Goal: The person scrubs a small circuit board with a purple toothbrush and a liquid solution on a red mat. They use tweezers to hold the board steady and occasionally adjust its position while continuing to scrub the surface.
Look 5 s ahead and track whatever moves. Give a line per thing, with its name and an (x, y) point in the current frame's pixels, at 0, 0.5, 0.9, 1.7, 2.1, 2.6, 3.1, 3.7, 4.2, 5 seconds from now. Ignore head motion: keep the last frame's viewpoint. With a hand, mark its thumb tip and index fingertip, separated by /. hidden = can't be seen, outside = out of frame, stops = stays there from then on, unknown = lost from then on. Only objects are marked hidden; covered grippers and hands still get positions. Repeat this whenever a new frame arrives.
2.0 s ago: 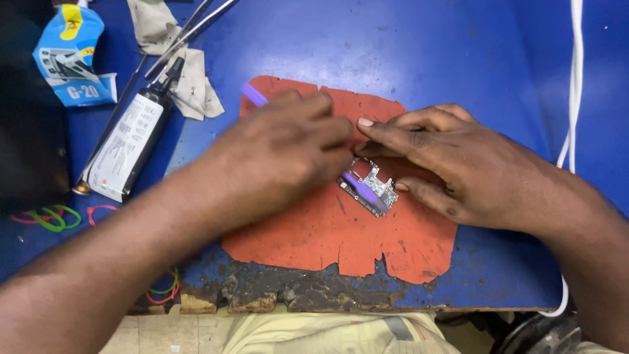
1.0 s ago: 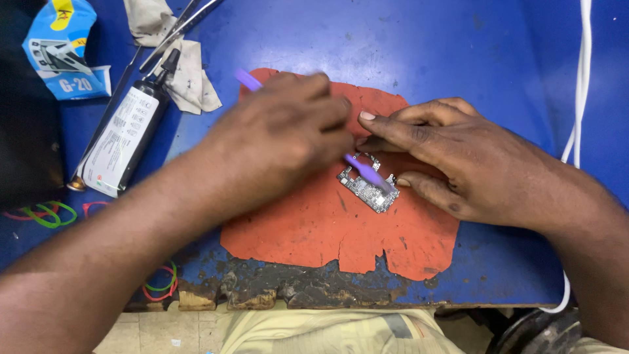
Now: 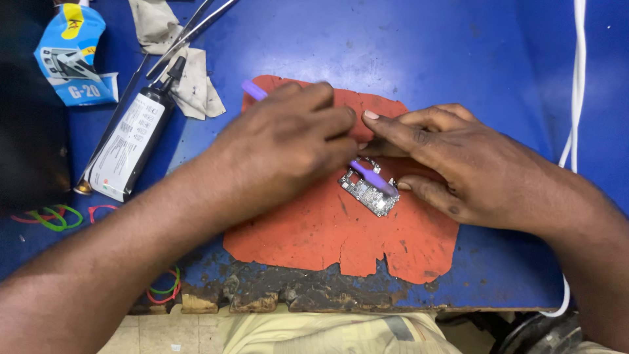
purple toothbrush: (321, 140) (332, 154) (315, 134) (319, 146) (318, 150) (312, 142) (307, 136) (307, 136) (322, 160) (308, 141)
left hand: (342, 158)/(346, 149) (349, 184)/(350, 171) (330, 157)/(340, 148) (338, 172)/(352, 162) (329, 177)/(340, 167) (328, 166)/(332, 160) (314, 158)/(323, 148) (314, 163)/(329, 147) (331, 189)/(338, 179) (321, 164)/(340, 150)

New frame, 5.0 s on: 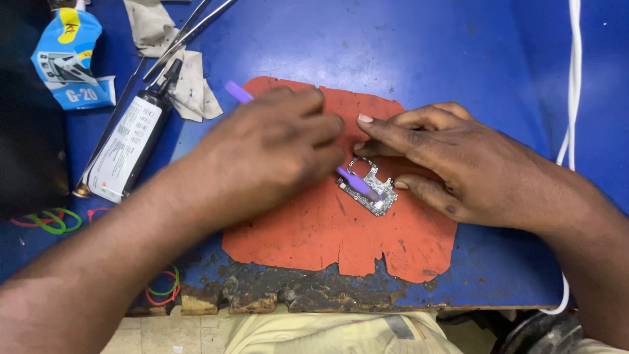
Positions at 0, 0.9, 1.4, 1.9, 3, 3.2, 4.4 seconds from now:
purple toothbrush: (305, 143) (309, 143) (307, 140) (319, 160) (303, 143) (305, 142) (342, 137)
left hand: (318, 166)/(337, 152) (319, 170)/(337, 157) (316, 159)/(332, 151) (337, 189)/(348, 175) (313, 164)/(328, 151) (318, 169)/(331, 158) (322, 131)/(332, 123)

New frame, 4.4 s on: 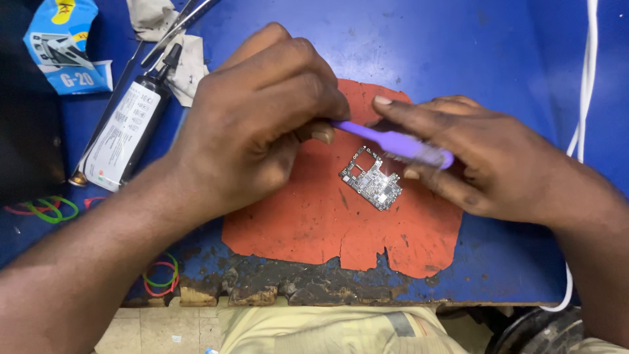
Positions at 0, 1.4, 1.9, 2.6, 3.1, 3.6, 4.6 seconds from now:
purple toothbrush: (349, 127) (503, 40) (479, 69) (453, 92) (447, 105) (440, 125) (433, 143)
small circuit board: (371, 180) (370, 161) (370, 152) (369, 153) (372, 156) (368, 170) (371, 177)
left hand: (327, 121)/(339, 112) (352, 179)/(357, 134) (340, 167)/(355, 125) (339, 165)/(358, 124) (347, 175)/(355, 131) (340, 173)/(367, 139) (349, 207)/(372, 147)
right hand: (405, 176)/(376, 98) (525, 53)/(512, 48) (510, 63)/(511, 56) (486, 75)/(484, 70) (480, 95)/(478, 81) (463, 114)/(474, 97) (460, 128)/(471, 110)

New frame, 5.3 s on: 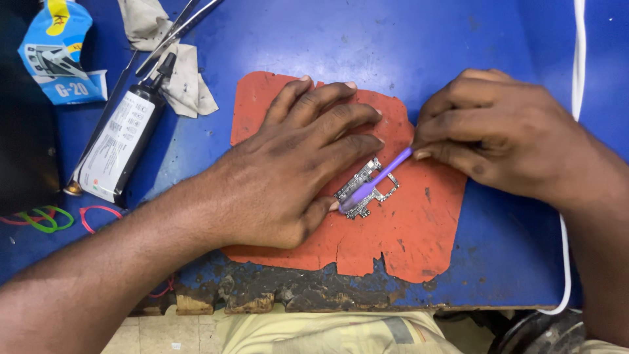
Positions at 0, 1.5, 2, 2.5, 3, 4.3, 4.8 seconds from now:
purple toothbrush: (401, 159) (419, 126) (399, 150) (416, 131) (407, 141) (411, 148) (416, 150)
left hand: (326, 200)/(374, 140) (337, 216)/(377, 127) (339, 216)/(377, 135) (338, 218)/(375, 133) (339, 215)/(374, 139) (336, 219)/(372, 156) (318, 197)/(374, 156)
right hand: (431, 157)/(421, 140) (443, 125)/(440, 100) (428, 153)/(420, 134) (446, 133)/(440, 111) (436, 139)/(431, 122) (438, 150)/(428, 132) (446, 148)/(435, 131)

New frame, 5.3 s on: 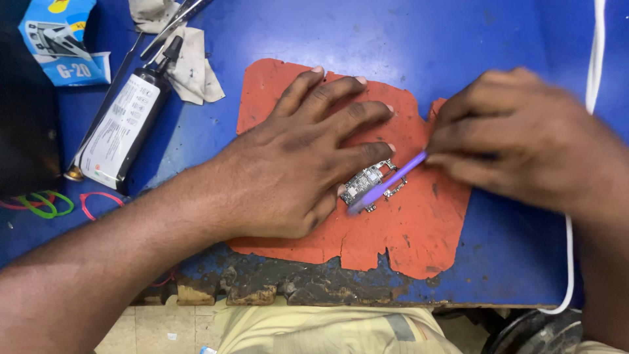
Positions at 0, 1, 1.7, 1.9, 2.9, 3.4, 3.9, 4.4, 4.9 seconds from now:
purple toothbrush: (417, 160) (406, 152) (408, 151) (424, 136) (433, 135) (418, 155) (482, 78) (451, 140) (441, 153)
small circuit board: (371, 185) (372, 187) (371, 185) (371, 185) (371, 184) (396, 167) (405, 157) (366, 177) (371, 176)
left hand: (334, 191)/(388, 151) (343, 175)/(391, 141) (342, 179)/(389, 143) (345, 171)/(385, 136) (345, 171)/(378, 137) (348, 190)/(386, 141) (390, 191)/(394, 132) (329, 182)/(365, 152) (331, 179)/(368, 152)
right hand: (445, 167)/(436, 151) (433, 161)/(425, 143) (437, 158)/(427, 141) (447, 132)/(438, 114) (446, 124)/(448, 106) (443, 157)/(436, 138) (519, 86)/(528, 75) (479, 139)/(466, 122) (467, 153)/(461, 134)

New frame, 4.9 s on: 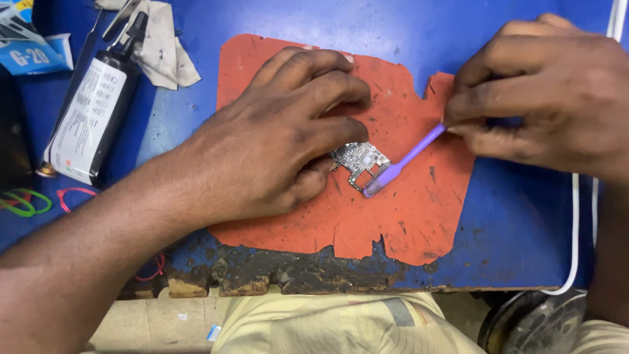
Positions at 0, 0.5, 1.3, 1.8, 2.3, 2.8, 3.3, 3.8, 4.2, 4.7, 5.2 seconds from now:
purple toothbrush: (435, 133) (445, 123) (441, 113) (408, 132) (460, 45) (439, 64) (425, 66) (425, 69) (417, 73) stops
metal tweezers: (123, 18) (123, 18) (123, 18) (123, 18) (123, 18) (123, 18) (123, 18) hidden hidden hidden (535, 57)
left hand: (316, 168)/(355, 136) (313, 170)/(352, 138) (317, 171)/(351, 138) (322, 171)/(354, 139) (320, 171)/(345, 131) (318, 176)/(336, 135) (315, 152)/(320, 116) (136, 9)/(145, 9) unknown
right hand: (464, 131)/(457, 112) (466, 120)/(460, 103) (456, 109)/(459, 92) (437, 133)/(429, 110) (493, 48)/(491, 45) (463, 65)/(474, 56) (458, 66)/(468, 54) (457, 64)/(465, 50) (460, 64)/(468, 42) (421, 113)/(433, 82) (466, 72)/(476, 68)

